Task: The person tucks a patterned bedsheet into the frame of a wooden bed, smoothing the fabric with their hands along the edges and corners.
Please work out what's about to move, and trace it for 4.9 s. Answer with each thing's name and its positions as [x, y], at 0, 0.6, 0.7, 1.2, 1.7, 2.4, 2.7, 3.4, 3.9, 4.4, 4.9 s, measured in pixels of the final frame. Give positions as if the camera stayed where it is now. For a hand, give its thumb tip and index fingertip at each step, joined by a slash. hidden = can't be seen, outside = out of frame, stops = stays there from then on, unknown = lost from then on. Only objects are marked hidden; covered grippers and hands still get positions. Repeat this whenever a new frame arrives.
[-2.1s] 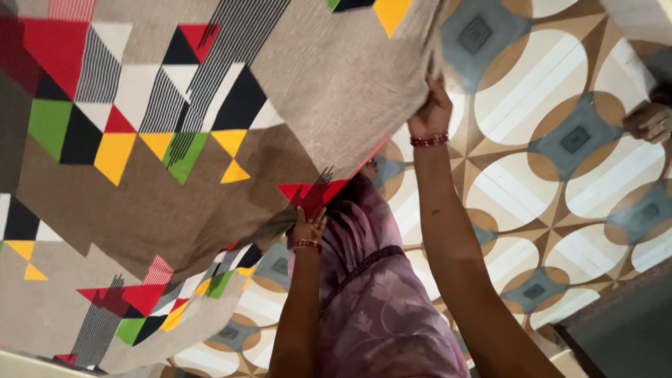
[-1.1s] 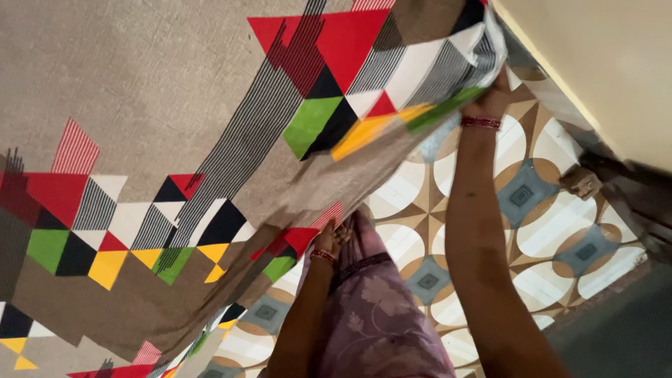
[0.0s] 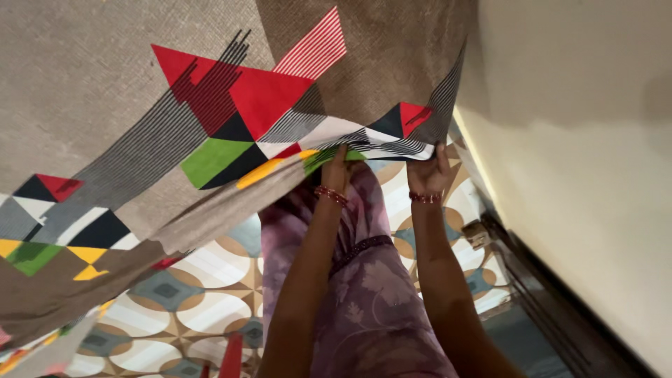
geometric patterned bedsheet: [205, 116] [210, 128] [209, 129] [200, 113] [208, 109] [225, 104] [225, 95] [220, 104] [200, 105] [186, 94] [178, 80]
left hand: [346, 151]/[353, 151] [346, 180]/[345, 185] [348, 176]/[344, 172] [315, 128]/[319, 129] [339, 110]/[320, 97] [339, 103]/[334, 108] [325, 109]/[321, 106] [356, 112]/[333, 103] [351, 101]/[345, 98] [349, 107]/[341, 104] [352, 104]/[336, 92]
right hand: [443, 145]/[435, 127] [449, 65]/[461, 53] [446, 41]/[467, 23] [457, 24]/[463, 28] [457, 22]/[462, 11] [439, 26]/outside [432, 30]/[443, 8] [431, 37]/[430, 24] [424, 31]/[428, 10] [434, 18]/[444, 13] [437, 40]/[422, 17]

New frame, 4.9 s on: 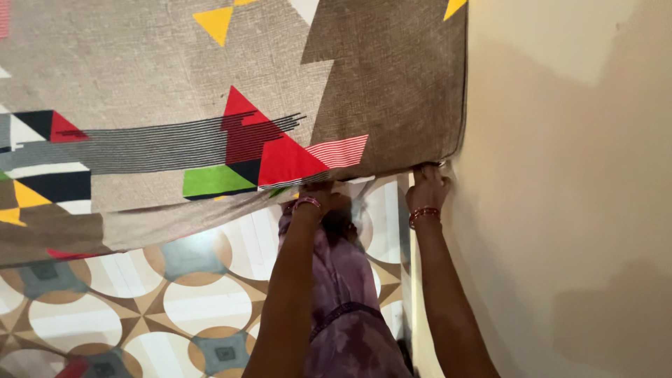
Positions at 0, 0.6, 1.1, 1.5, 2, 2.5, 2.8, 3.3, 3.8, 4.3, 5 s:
geometric patterned bedsheet: [220, 105] [222, 116] [226, 137] [229, 146] [233, 144] [222, 152] [229, 151] [227, 146] [206, 153] [217, 148] [221, 148]
left hand: [341, 195]/[333, 179] [343, 193]/[336, 171] [314, 211]/[313, 192] [264, 191]/[265, 189] [258, 184]/[255, 186] [241, 214]/[237, 205] [256, 194]/[240, 181] [256, 202]/[245, 181] [201, 217]/[187, 212] [175, 197]/[170, 194] [184, 205]/[158, 194]
right hand: [421, 187]/[417, 166] [394, 191]/[393, 173] [366, 189]/[370, 168] [337, 202]/[325, 186] [321, 194]/[328, 169] [312, 211]/[308, 185] [303, 194]/[310, 173] [338, 186]/[349, 177] [251, 206]/[250, 183] [253, 210]/[256, 179] [208, 215]/[204, 188]

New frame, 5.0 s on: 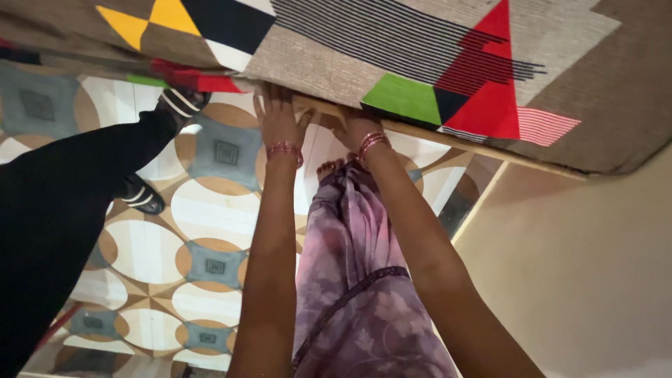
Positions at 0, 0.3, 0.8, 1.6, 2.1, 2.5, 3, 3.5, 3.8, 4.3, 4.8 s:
geometric patterned bedsheet: [388, 63] [390, 48] [383, 41] [336, 37] [320, 10] outside outside outside outside outside outside
left hand: [311, 109]/[285, 84] [307, 114]/[287, 79] [299, 110]/[291, 80] [197, 85]/[195, 88] [161, 58]/[127, 46] [136, 57]/[116, 51] [161, 54]/[135, 19] [187, 59]/[168, 37] [132, 47]/[99, 28] [121, 43]/[99, 27] [94, 42]/[86, 28]
right hand: [332, 132]/[338, 99] [341, 132]/[325, 110] [330, 142]/[339, 98] [253, 104]/[256, 69] [257, 116]/[267, 79] [266, 118]/[269, 80] [271, 118]/[275, 84] [277, 117]/[285, 91] [274, 117]/[280, 82] [272, 114]/[282, 76] [255, 110]/[269, 73]

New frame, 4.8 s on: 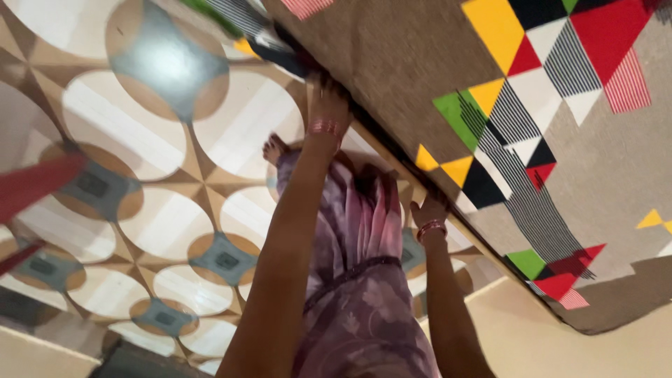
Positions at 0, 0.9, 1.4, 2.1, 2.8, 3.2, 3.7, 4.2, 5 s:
geometric patterned bedsheet: [509, 121] [467, 82] [440, 55] [354, 19] outside outside outside outside outside
left hand: [350, 117]/[342, 98] [257, 69]/[258, 65] [245, 3]/[234, 5] outside outside outside outside outside outside
right hand: [409, 201]/[432, 182] [320, 95]/[333, 73] [326, 110]/[330, 86] [325, 125]/[318, 95] [244, 52]/[263, 33] outside [166, 1]/outside [163, 2]/outside outside

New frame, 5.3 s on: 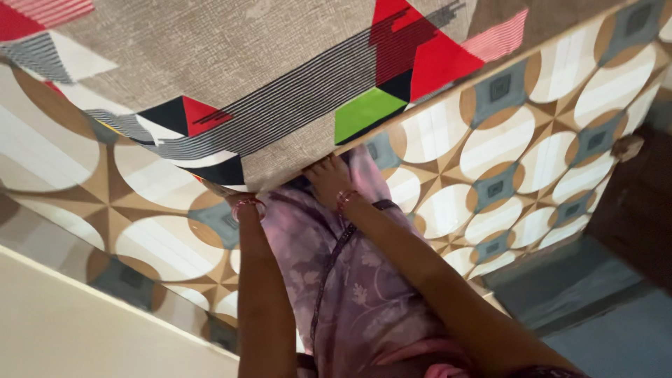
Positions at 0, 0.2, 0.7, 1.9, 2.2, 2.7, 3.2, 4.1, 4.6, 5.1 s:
geometric patterned bedsheet: [262, 73] [239, 77] [259, 106] [175, 9] [188, 17] [153, 11] [146, 24] [152, 20] [155, 11] [147, 8]
left hand: [243, 202]/[235, 182] [246, 196]/[238, 173] [213, 172]/[195, 151] [218, 155]/[207, 138] [221, 169]/[208, 158] [169, 144]/[170, 131] [198, 134]/[190, 121] [174, 122]/[167, 118] [198, 186]/[204, 160] [185, 157]/[190, 155]
right hand: [316, 184]/[305, 168] [299, 172]/[299, 163] [268, 187]/[270, 167] [259, 200]/[259, 179] [273, 191]/[274, 175] [214, 204]/[234, 200] [233, 188]/[239, 189] [224, 209]/[232, 199] [229, 182]/[230, 177] [225, 183]/[233, 177]

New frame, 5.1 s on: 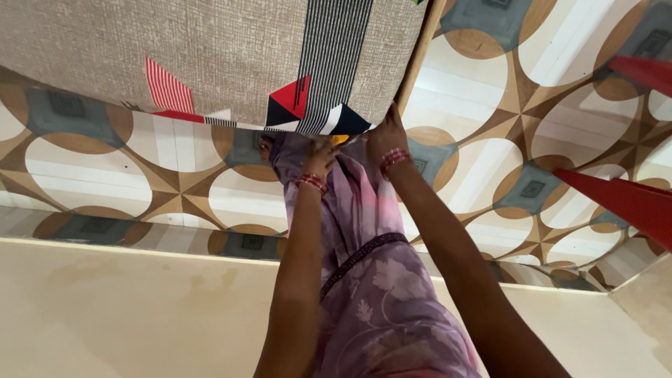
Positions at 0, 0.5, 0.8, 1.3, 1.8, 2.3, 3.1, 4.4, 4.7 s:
geometric patterned bedsheet: [226, 61] [221, 61] [224, 68] [217, 55] [193, 63] [186, 67] [200, 58] [172, 34] [170, 35]
left hand: [328, 142]/[331, 138] [298, 131]/[289, 126] [301, 134]/[269, 122] [286, 100]/[257, 107] [267, 144]/[250, 123] [267, 128]/[269, 108] [233, 114]/[229, 109] [159, 81]/[128, 89] [171, 90]/[131, 91]
right hand: [364, 137]/[368, 127] [365, 161]/[365, 135] [361, 152]/[356, 135] [341, 148]/[354, 135] [308, 153]/[312, 121] [292, 143]/[309, 117] [262, 137]/[269, 110] [248, 137]/[238, 113] [239, 138]/[243, 111]

